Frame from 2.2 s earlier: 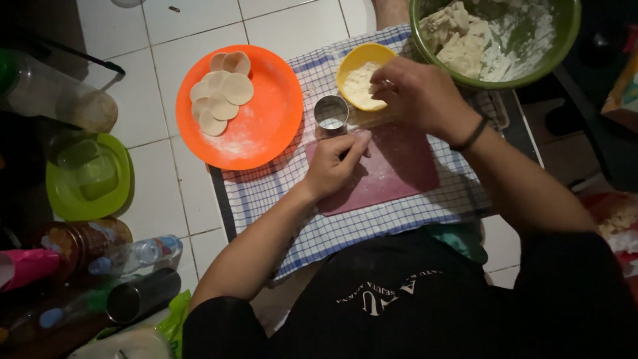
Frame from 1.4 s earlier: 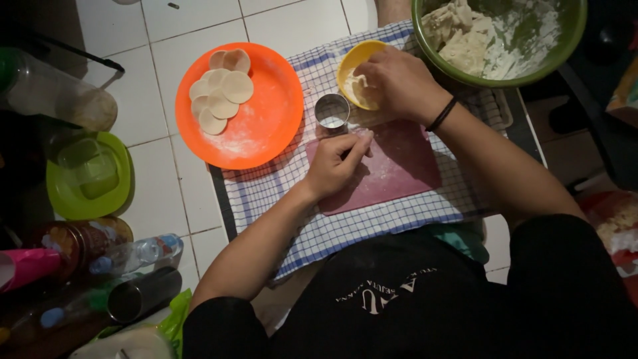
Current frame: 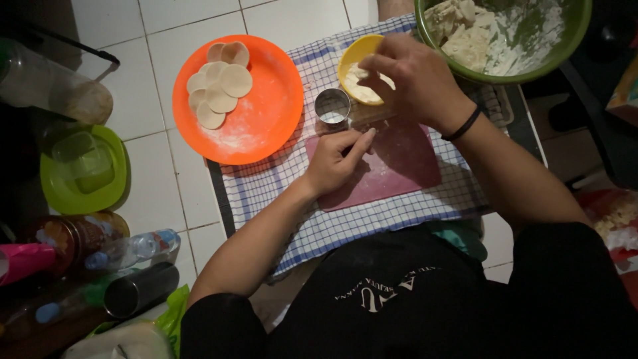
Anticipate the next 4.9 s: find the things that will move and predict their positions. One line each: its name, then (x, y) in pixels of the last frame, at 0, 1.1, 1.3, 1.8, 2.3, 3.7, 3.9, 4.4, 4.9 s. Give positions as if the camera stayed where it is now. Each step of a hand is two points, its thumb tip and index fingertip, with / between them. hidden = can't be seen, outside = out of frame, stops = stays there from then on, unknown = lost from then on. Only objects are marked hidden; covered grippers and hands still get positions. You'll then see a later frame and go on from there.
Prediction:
small piece of dough: (363, 74) (393, 118) (393, 130) (388, 122) (386, 126) (388, 139) (386, 132) (387, 131) (392, 131)
right hand: (363, 79)/(364, 69) (381, 128)/(375, 110) (384, 133)/(374, 126) (380, 128)/(368, 122) (375, 131)/(365, 124) (380, 137)/(370, 141) (383, 131)/(370, 127) (381, 135)/(374, 122) (386, 129)/(374, 125)

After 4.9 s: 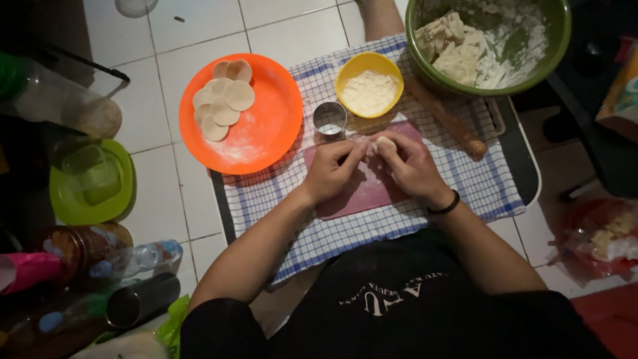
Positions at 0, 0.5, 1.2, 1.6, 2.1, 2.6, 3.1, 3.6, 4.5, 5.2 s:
right hand: (379, 141)/(368, 138) (398, 128)/(378, 125) (367, 151)/(364, 137) (369, 152)/(370, 135) (374, 147)/(369, 132) (380, 141)/(370, 135) (381, 141)/(371, 126) (382, 136)/(373, 133) (385, 138)/(376, 129) (392, 136)/(383, 129)

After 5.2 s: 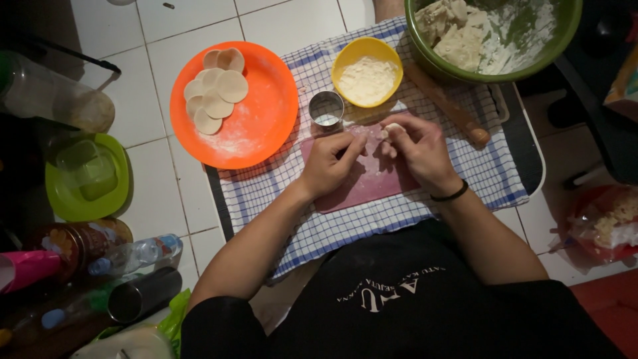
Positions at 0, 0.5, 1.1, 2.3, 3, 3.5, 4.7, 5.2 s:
left hand: (366, 137)/(366, 156) (367, 138)/(368, 155) (366, 138)/(367, 156) (374, 141)/(372, 133) (372, 142)/(370, 129) (363, 133)/(367, 134) (365, 131)/(371, 133) (366, 135)/(369, 138)
right hand: (390, 126)/(381, 119) (376, 138)/(377, 115) (388, 125)/(380, 119) (386, 132)/(376, 121) (385, 130)/(376, 122) (379, 129)/(374, 119) (383, 127)/(378, 119) (385, 127)/(378, 121)

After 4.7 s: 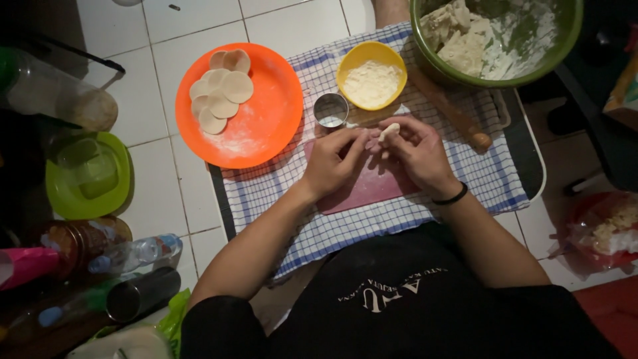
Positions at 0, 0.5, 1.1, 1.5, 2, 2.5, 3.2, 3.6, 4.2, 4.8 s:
right hand: (387, 129)/(381, 121) (389, 130)/(382, 123) (377, 141)/(382, 110) (380, 134)/(379, 114) (391, 126)/(380, 115) (381, 137)/(379, 115) (379, 135)/(382, 116) (384, 131)/(379, 118) (383, 129)/(378, 119) (396, 120)/(379, 116)

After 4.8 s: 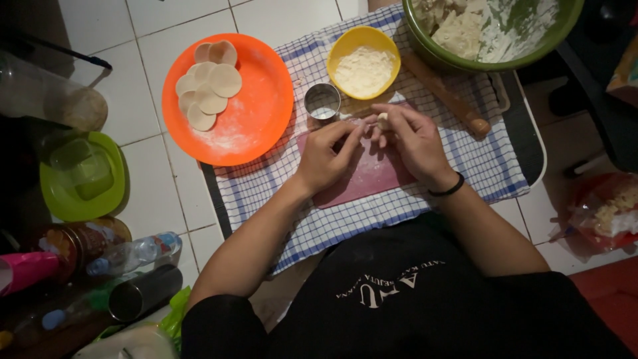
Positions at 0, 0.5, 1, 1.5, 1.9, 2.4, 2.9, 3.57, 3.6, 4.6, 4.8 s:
small piece of dough: (384, 119) (389, 117) (380, 113) (374, 116) (379, 125) (374, 130) (378, 123) (380, 123) (380, 122) (386, 119) (381, 122)
left hand: (367, 126)/(371, 131) (366, 127)/(370, 132) (366, 128)/(370, 133) (364, 127)/(368, 132) (364, 129)/(369, 132) (364, 128)/(367, 131) (363, 128)/(367, 129) (363, 128)/(367, 130) (363, 128)/(367, 131) (352, 110)/(348, 143) (348, 104)/(343, 142)
right hand: (390, 110)/(372, 106) (382, 118)/(371, 103) (385, 116)/(378, 98) (374, 125)/(369, 104) (373, 123)/(369, 109) (364, 135)/(366, 121) (371, 125)/(368, 115) (373, 125)/(362, 116) (372, 123)/(362, 113) (381, 118)/(367, 116) (374, 122)/(363, 129)

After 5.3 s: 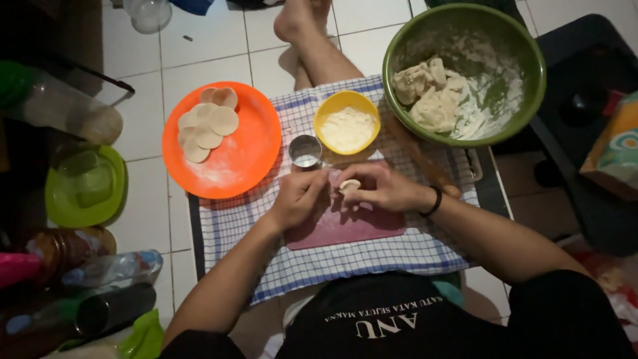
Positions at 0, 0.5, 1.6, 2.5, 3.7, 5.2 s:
left hand: (325, 168)/(323, 199) (328, 172)/(328, 193) (334, 174)/(329, 194) stops
right hand: (343, 195)/(332, 184) (338, 207)/(330, 188) (340, 197)/(332, 189) (342, 189)/(331, 185) (345, 190)/(332, 180) (348, 186)/(331, 175)

